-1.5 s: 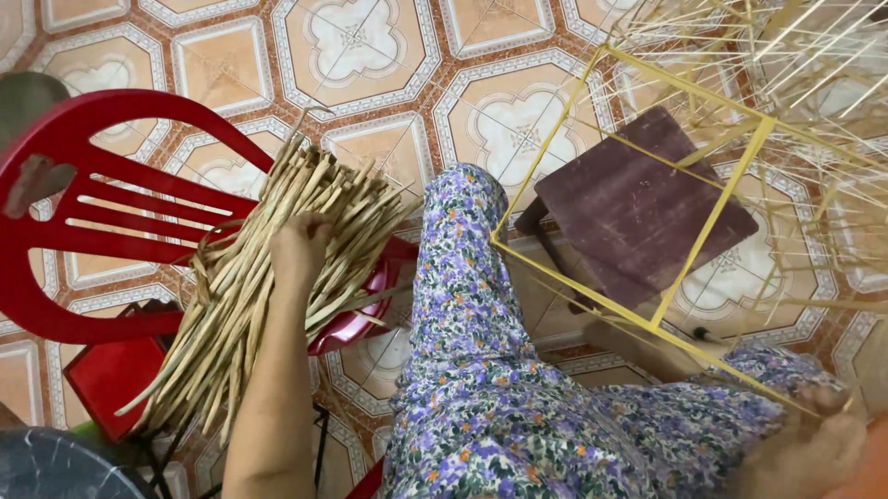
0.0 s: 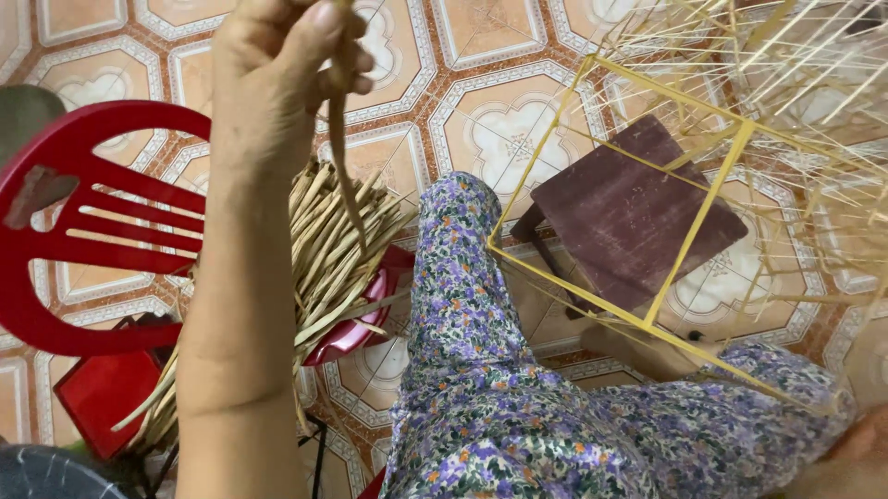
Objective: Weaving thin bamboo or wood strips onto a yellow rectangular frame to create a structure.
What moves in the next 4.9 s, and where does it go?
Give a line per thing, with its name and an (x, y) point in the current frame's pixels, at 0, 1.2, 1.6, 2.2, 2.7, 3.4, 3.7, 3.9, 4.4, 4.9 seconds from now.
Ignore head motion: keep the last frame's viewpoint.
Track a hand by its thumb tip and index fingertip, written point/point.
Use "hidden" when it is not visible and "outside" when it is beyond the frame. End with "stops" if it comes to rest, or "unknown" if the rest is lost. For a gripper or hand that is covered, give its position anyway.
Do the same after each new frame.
flat dried plant strip: (337, 111) (764, 348) (751, 345) (708, 368) (700, 367) (669, 312) (429, 264) (438, 265) (471, 267) (528, 271)
left hand: (336, 21)/(351, 14) (758, 370)/(761, 348) (747, 353)/(744, 338) (732, 358)/(726, 330) (718, 355)/(717, 346) (381, 98)/(390, 126) unknown

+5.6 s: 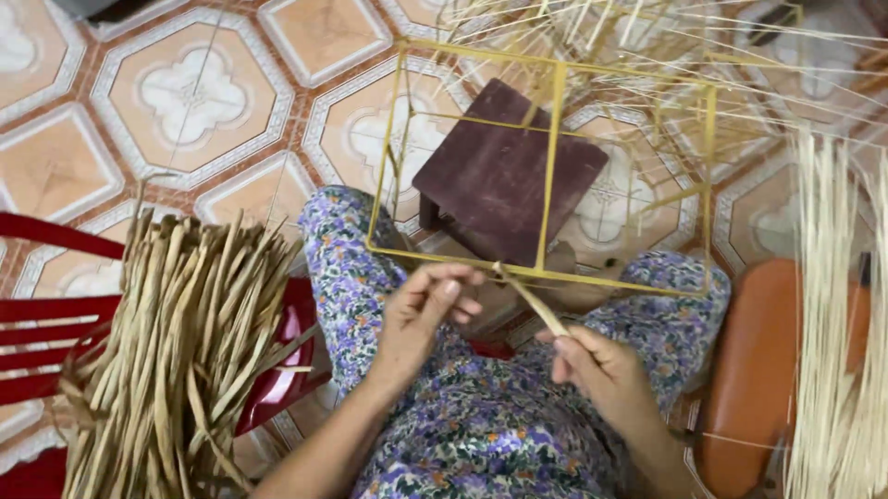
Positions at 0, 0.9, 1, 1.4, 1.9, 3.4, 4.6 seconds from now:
yellow rectangular wire frame: (549, 169) (549, 169) (549, 169) (571, 145) (571, 141) (592, 154) (588, 157)
flat dried plant strip: (541, 312) (435, 253) (432, 251) (410, 273) (454, 244) (492, 167) (495, 178)
left hand: (448, 281)/(464, 271) (386, 214)/(395, 212) (380, 217)/(390, 218) (377, 245)/(382, 228) (395, 248)/(390, 224) (401, 230)/(393, 238) (389, 223)/(393, 217)
right hand: (557, 347)/(538, 338) (442, 261)/(427, 263) (443, 262)/(431, 267) (422, 302)/(415, 295) (435, 189)/(406, 201) (728, 279)/(706, 263) (865, 382)/(867, 373)

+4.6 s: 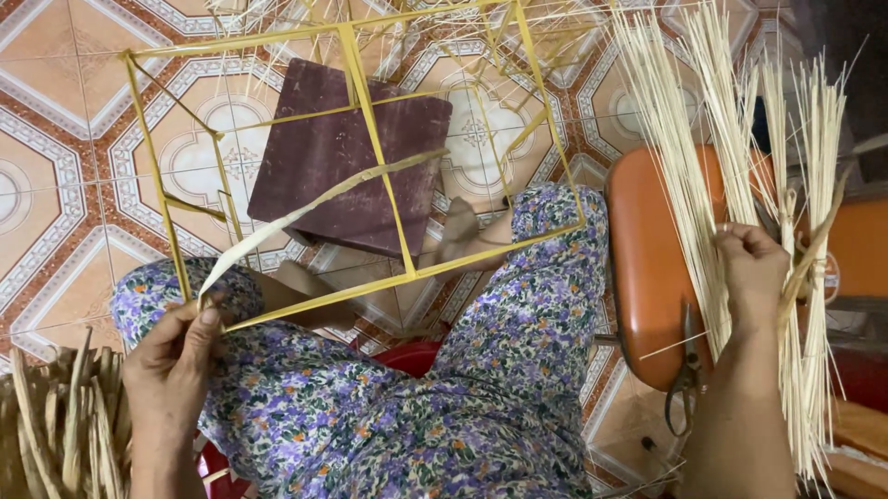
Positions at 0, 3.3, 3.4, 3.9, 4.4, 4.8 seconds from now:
yellow rectangular wire frame: (380, 155) (384, 148) (385, 149) (382, 143) (377, 139) (389, 139)
flat dried plant strip: (312, 208) (307, 207) (295, 211) (276, 213) (322, 201) (304, 180)
thin pale bamboo stick: hidden hidden (293, 193) (234, 246) (240, 265) (256, 247)
left hand: (211, 315)/(217, 303) (224, 287)/(233, 295) (225, 286)/(232, 293) (227, 282)/(230, 288) (227, 288)/(210, 261) (243, 288)/(252, 265)

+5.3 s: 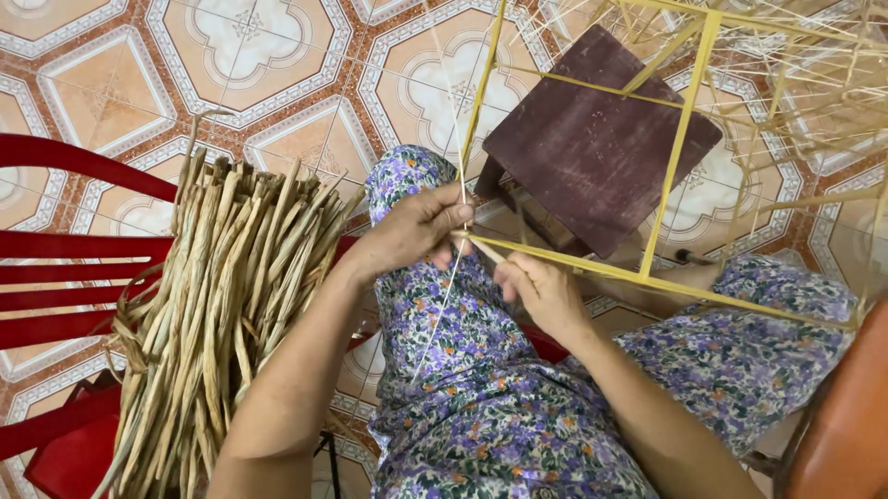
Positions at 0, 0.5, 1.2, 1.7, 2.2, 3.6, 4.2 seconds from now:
yellow rectangular wire frame: (677, 146) (675, 148) (674, 146) (671, 148) (683, 149) (657, 153) (654, 152)
flat dried plant strip: (497, 258) (562, 236) (618, 204) (576, 132) (545, 293) (484, 177) (480, 176)
thin pale bamboo stick: (463, 201) (450, 200) (456, 195) (456, 197) (456, 194) (423, 193) (421, 190)
left hand: (472, 212)/(472, 226) (473, 231)/(463, 223) (467, 221)/(460, 217) (472, 219)/(461, 215) (470, 214)/(457, 214) (468, 229)/(467, 237) (468, 228)/(465, 233)
right hand: (506, 264)/(499, 271) (570, 205)/(506, 207) (568, 266)/(546, 256) (480, 234)/(476, 205) (536, 260)/(510, 270) outside outside

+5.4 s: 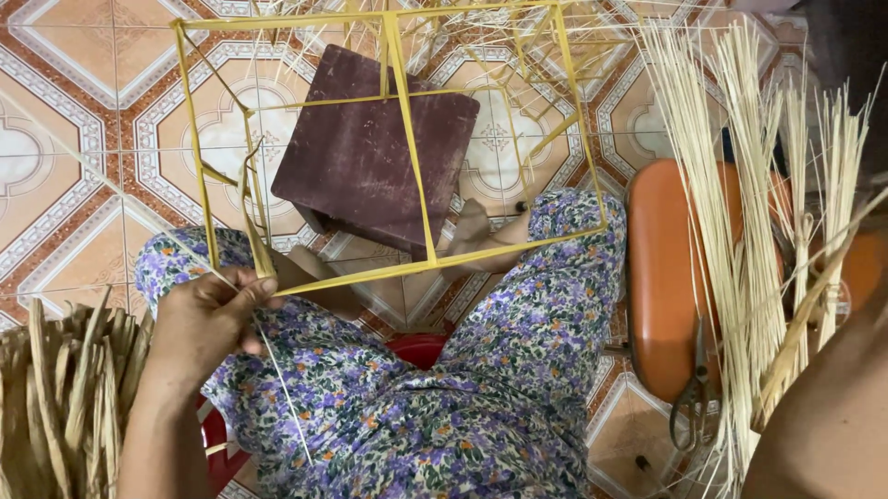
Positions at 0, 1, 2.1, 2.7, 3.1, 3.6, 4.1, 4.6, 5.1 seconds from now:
flat dried plant strip: (254, 233) (264, 234) (272, 243) stops
thin pale bamboo stick: (201, 263) (213, 259) (106, 164) stops
thin pale bamboo stick: hidden hidden (503, 169) (479, 159) (398, 145) (441, 67) outside outside (97, 61)
left hand: (265, 285)/(273, 286) (260, 287)/(258, 272) (388, 357)/(395, 356) (364, 364)/(375, 351) (365, 146)/(353, 111) (430, 74)/(433, 74) outside outside outside

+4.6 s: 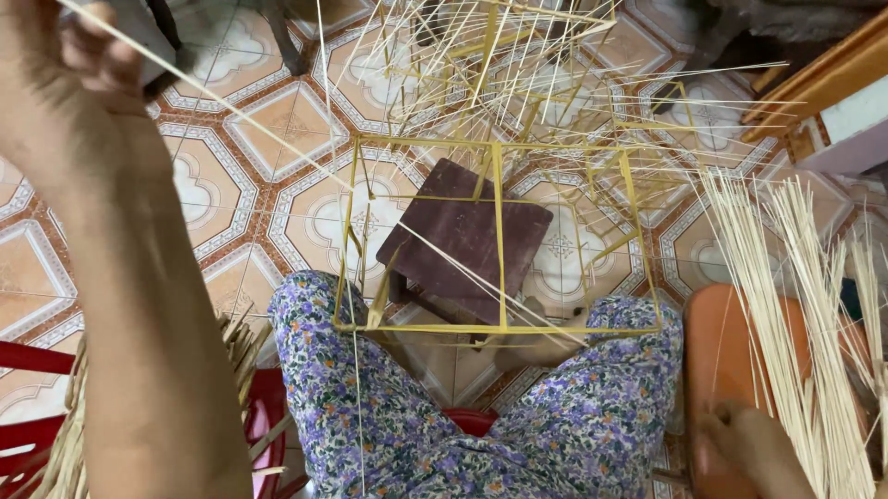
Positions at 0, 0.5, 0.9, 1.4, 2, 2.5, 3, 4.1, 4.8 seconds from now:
flat dried plant strip: (380, 294) (380, 294) (380, 294) (380, 294) (380, 294) (380, 294) (380, 294) (380, 294) (360, 244)
thin pale bamboo stick: (341, 222) (341, 222) (341, 222) (341, 222) (341, 222) (341, 222) (341, 222) (333, 281) (344, 278)
thin pale bamboo stick: (277, 139) (369, 155) (435, 155) (524, 219) (560, 243) (819, 374) (811, 386) hidden (395, 255)
left hand: outside/(62, 5) (256, 45)/(271, 57) (416, 130)/(421, 134) (529, 257)/(534, 254) (549, 290)/(554, 280) (481, 313)/(489, 300) (424, 324)/(432, 310) (343, 311)/(339, 293) (368, 302)/(365, 308)
right hand: (707, 414)/(716, 418) (647, 352)/(646, 307) (553, 309)/(546, 305) (574, 314)/(567, 312) (597, 335)/(591, 337) (853, 417)/(858, 408) (836, 416)/(835, 413) unknown

